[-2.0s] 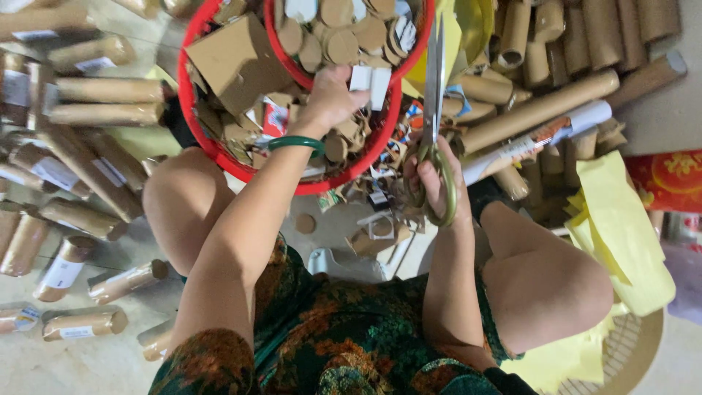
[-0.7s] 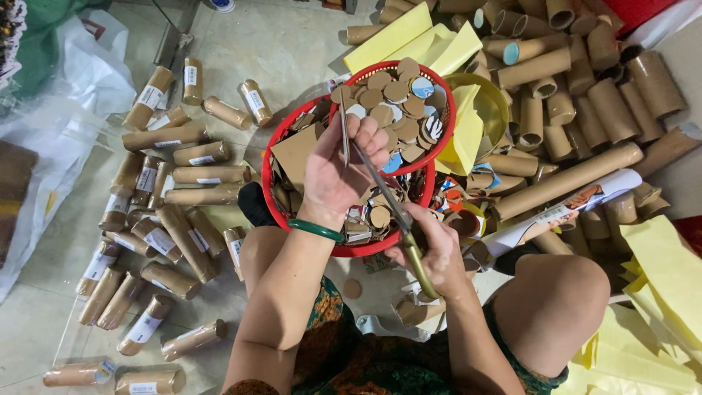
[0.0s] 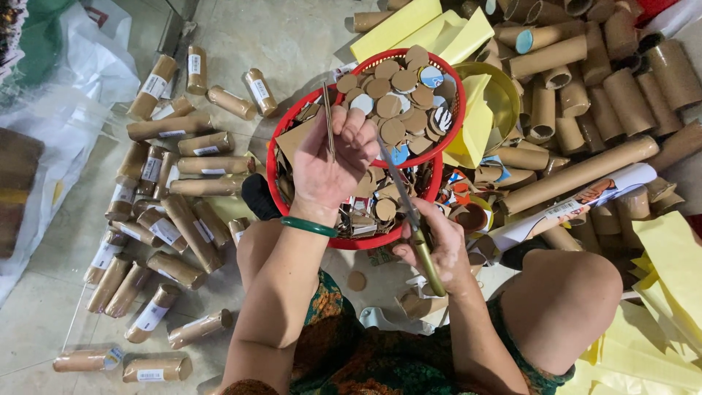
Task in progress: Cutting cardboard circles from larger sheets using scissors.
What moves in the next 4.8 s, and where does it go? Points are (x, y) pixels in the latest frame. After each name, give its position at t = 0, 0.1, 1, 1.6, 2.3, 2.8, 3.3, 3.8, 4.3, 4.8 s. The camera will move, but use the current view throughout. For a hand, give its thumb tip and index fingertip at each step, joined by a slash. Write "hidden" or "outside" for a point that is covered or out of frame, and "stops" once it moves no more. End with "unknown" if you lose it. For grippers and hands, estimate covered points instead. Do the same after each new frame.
large scissors with brass handles: (412, 217) (413, 218) (412, 221) (404, 211) (406, 201) stops
white-faced cardboard piece: (328, 121) (326, 120) (315, 119) (321, 118) (366, 141) (371, 148) (373, 153) (374, 165) (365, 160) (367, 165)
left hand: (321, 110)/(333, 134) (319, 109)/(332, 134) (308, 110)/(321, 130) (310, 109)/(325, 126) (370, 149)/(367, 130) (377, 157)/(375, 139) (378, 162)/(376, 142) (376, 167)/(368, 149) (370, 164)/(363, 155) (368, 166)/(362, 152)
right hand: (388, 249)/(403, 203) (390, 250)/(406, 203) (391, 252)/(408, 206) (388, 237)/(401, 204) (416, 252)/(406, 185) (409, 254)/(402, 182) (410, 253)/(398, 183) (421, 246)/(398, 187) (416, 243)/(394, 200) (425, 238)/(392, 204)

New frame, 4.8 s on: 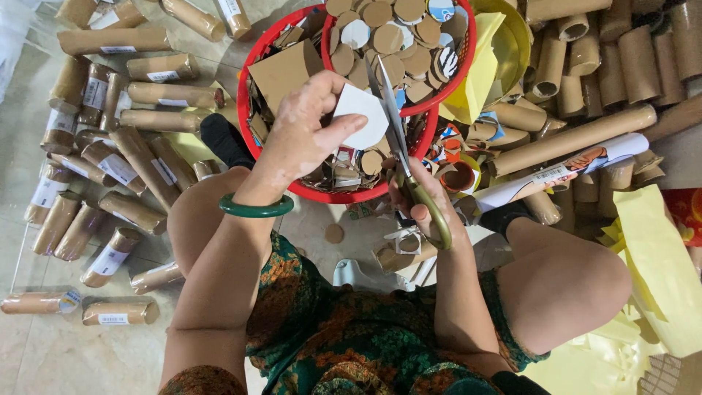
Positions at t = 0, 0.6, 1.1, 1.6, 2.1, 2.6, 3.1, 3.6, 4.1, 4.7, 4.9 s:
large scissors with brass handles: (403, 160) (396, 156) (393, 163) (394, 151) (398, 152) (396, 151) (395, 150) (394, 154) (396, 152) (420, 144) (437, 142)
white-faced cardboard piece: (360, 116) (354, 111) (348, 121) (357, 96) (358, 105) (360, 117) (362, 117) (357, 125) (356, 124) (362, 119) (363, 107)
left hand: (362, 118)/(355, 97) (355, 112)/(346, 89) (354, 108)/(349, 95) (364, 103)/(359, 81) (366, 113)/(362, 87) (364, 123)/(362, 98) (363, 120)/(364, 97) (360, 123)/(363, 107) (358, 115)/(354, 102) (357, 110)/(354, 97) (358, 99)/(357, 92)
right hand: (426, 216)/(385, 163) (423, 212)/(381, 163) (421, 224)/(386, 152) (407, 209)/(379, 154) (421, 208)/(380, 158) (428, 211)/(382, 153) (430, 211)/(378, 151) (424, 217)/(384, 155) (430, 216)/(381, 155) (443, 198)/(403, 162) (453, 188)/(421, 155)

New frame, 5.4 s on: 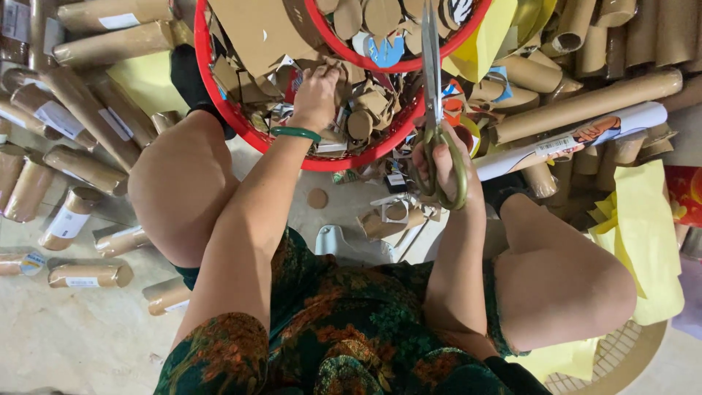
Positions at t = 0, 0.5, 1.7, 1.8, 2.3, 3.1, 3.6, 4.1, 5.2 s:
large scissors with brass handles: (434, 110) (429, 112) (396, 111) (398, 111) (395, 116) (394, 119) (396, 119) (390, 118) (391, 123)
brown cardboard piece: hidden hidden (358, 63) (359, 64) (347, 64) (345, 66) (333, 54) (339, 43) (355, 74)
left hand: (326, 89)/(335, 71) (324, 102)/(327, 92) (358, 65)/(360, 48) (359, 65)/(362, 48) (347, 66)/(351, 38) (343, 67)/(348, 33) (337, 52)/(343, 8) (344, 47)/(342, 25) (364, 78)/(359, 52)
right hand: (440, 149)/(417, 127) (433, 147)/(414, 121) (410, 178)/(394, 101) (414, 173)/(390, 102) (414, 175)/(385, 128) (414, 186)/(387, 112) (402, 179)/(381, 125) (404, 191)/(387, 110) (406, 187)/(382, 116)

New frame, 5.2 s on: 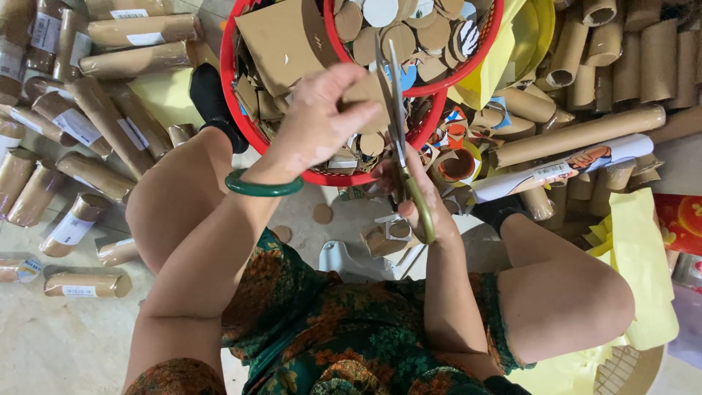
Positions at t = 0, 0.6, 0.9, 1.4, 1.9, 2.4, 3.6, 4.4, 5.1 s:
large scissors with brass handles: (399, 148) (397, 139) (398, 143) (399, 148) (400, 146) (418, 139) (473, 12) (479, 40) (494, 45)
brown cardboard piece: (366, 101) (360, 89) (369, 104) (358, 102) (363, 109) (353, 79) hidden hidden hidden
left hand: (375, 105)/(371, 81) (367, 87)/(363, 71) (378, 103)/(380, 88) (367, 106)/(373, 86) (371, 115)/(366, 101) (350, 68)/(347, 58) (479, 23)/(486, 1) (478, 77)/(464, 85) (457, 92)/(480, 83)
right hand: (413, 210)/(389, 141) (412, 198)/(380, 149) (417, 206)/(386, 131) (423, 204)/(382, 153) (434, 205)/(380, 152) (476, 190)/(389, 148) (527, 127)/(455, 45) (494, 96)/(487, 77) (510, 95)/(509, 88)

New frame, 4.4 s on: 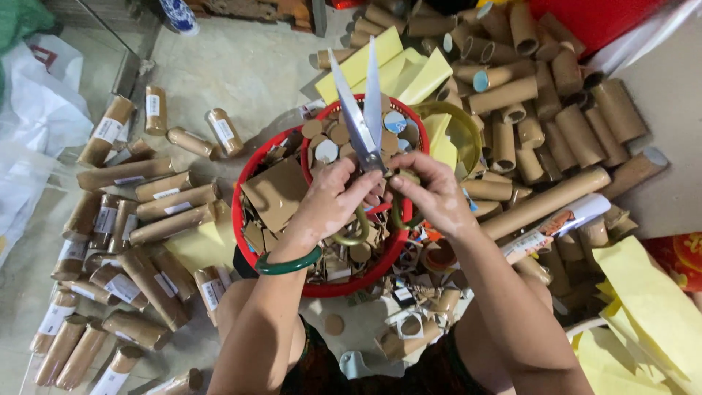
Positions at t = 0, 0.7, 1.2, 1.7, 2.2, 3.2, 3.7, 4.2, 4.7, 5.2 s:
large scissors with brass handles: (372, 157) (379, 157) (381, 165) (393, 163) (375, 147) (391, 165) (376, 139) (397, 162) (390, 147) (374, 149)
left hand: (375, 175)/(373, 180) (364, 185)/(379, 177) (362, 185)/(376, 187) (373, 187)/(386, 190) (369, 168)/(368, 156) (365, 181)/(366, 169) (362, 168)/(366, 158) (372, 183)/(377, 174) (373, 173)/(378, 165) (365, 153)/(381, 149)
right hand: (392, 182)/(387, 173) (400, 180)/(402, 175) (400, 184)/(401, 180) (413, 192)/(415, 183) (404, 200)/(392, 156) (439, 170)/(407, 148) (424, 165)/(392, 150) (446, 168)/(410, 154) (432, 174)/(401, 161) (362, 237)/(377, 167)

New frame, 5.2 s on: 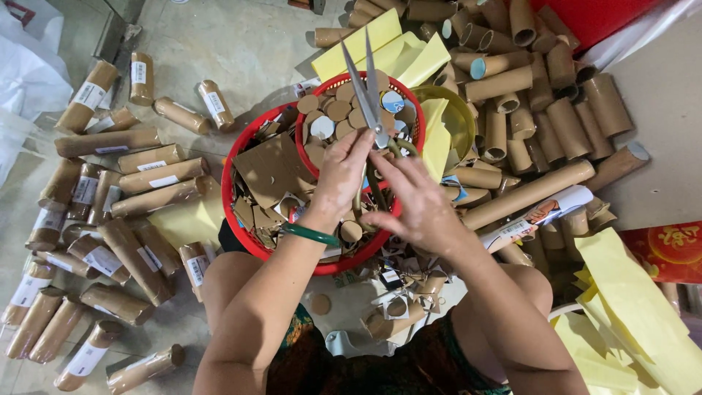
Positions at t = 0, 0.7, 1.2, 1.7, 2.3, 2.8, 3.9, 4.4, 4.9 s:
large scissors with brass handles: (378, 129) (390, 114) (411, 118) (406, 121) (402, 87) (390, 90) (383, 116) (367, 95) (376, 107)
left hand: (367, 133)/(383, 130) (375, 151)/(386, 155) (363, 154)/(373, 145) (360, 149)/(369, 144) (371, 137)/(379, 141) (367, 133)/(372, 142) (356, 143)/(358, 147) (359, 128)/(365, 135) (357, 143)/(363, 141)
right hand: (363, 221)/(382, 148) (448, 141)/(439, 146) (477, 137)/(466, 138) (472, 140)/(462, 142) (448, 134)/(441, 142) (439, 131)/(429, 142) (429, 134)/(421, 155) (403, 138)/(395, 131) (414, 146)/(404, 132)

